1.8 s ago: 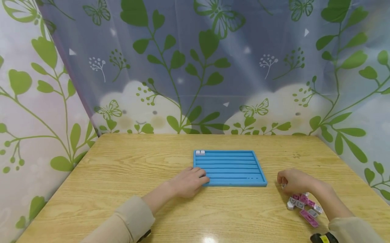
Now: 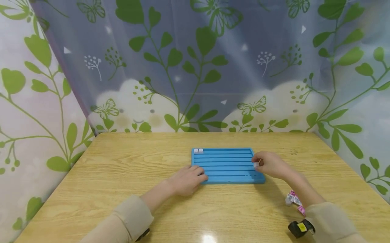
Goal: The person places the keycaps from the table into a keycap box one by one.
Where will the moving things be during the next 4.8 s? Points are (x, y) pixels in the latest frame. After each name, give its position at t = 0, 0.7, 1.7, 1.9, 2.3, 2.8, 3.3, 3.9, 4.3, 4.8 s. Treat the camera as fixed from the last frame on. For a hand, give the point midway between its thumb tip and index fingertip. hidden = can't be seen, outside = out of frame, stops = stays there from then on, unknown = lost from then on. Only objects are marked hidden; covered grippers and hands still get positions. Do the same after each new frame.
white keycap: (256, 165) (246, 160) (232, 156) (229, 156) (220, 153) (211, 151) (208, 150) stops
right hand: (251, 163) (242, 158) (228, 154) (225, 154) (217, 151) (209, 149) (206, 148) stops

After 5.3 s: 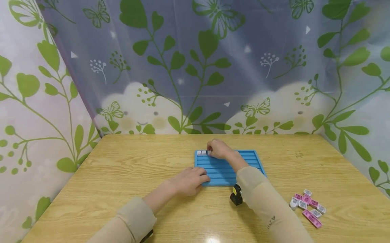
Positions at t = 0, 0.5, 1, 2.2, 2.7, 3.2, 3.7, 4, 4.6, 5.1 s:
white keycap: (308, 192) (308, 192) (308, 192) (308, 192) (308, 192) hidden hidden hidden (299, 183) (292, 179)
right hand: (208, 151) (208, 151) (210, 150) (260, 167) (280, 175) (293, 187) (292, 189) (291, 188) (291, 182) (285, 177)

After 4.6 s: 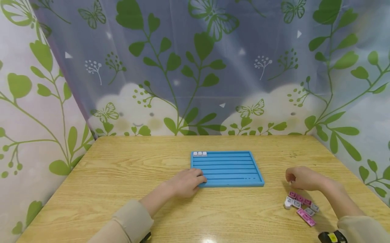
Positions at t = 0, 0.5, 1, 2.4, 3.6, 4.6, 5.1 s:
white keycap: (293, 182) (286, 178) (274, 168) (253, 163) (226, 153) (218, 149) (215, 149)
right hand: (285, 181) (280, 177) (268, 168) (249, 161) (223, 152) (216, 148) (213, 147)

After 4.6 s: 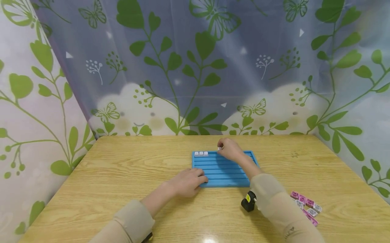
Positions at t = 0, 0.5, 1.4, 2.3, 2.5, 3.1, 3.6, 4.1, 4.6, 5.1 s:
white keycap: (219, 148) (217, 149) (214, 151) (214, 154) (214, 154) (213, 153) stops
right hand: (217, 148) (214, 147) (211, 152) (212, 153) (212, 153) (211, 153) (210, 153) (209, 152) (208, 153) (217, 153)

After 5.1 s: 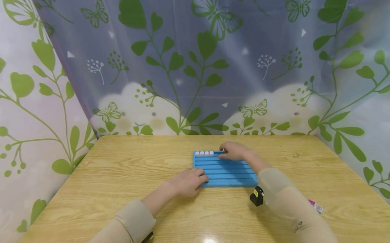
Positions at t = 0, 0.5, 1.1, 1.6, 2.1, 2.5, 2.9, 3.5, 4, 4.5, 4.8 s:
pink keycap: (303, 199) (303, 199) (303, 199) (303, 199) (303, 199) (302, 197) (301, 195) (296, 186) (290, 175) (280, 170) (273, 166)
right hand: (218, 153) (239, 154) (276, 173) (293, 189) (294, 194) (295, 192) (294, 188) (289, 183) (282, 177) (271, 168) (266, 164)

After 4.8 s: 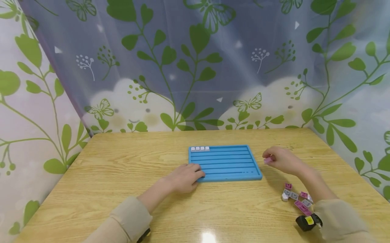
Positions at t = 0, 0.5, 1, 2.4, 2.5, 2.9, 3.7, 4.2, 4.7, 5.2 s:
pink keycap: (268, 160) (261, 159) (250, 156) (229, 147) (229, 147) (225, 146) (222, 144) (221, 144) (219, 146) (218, 148)
right hand: (261, 158) (255, 157) (245, 156) (224, 143) (224, 143) (221, 143) (217, 145) (217, 143) (215, 143) (215, 146)

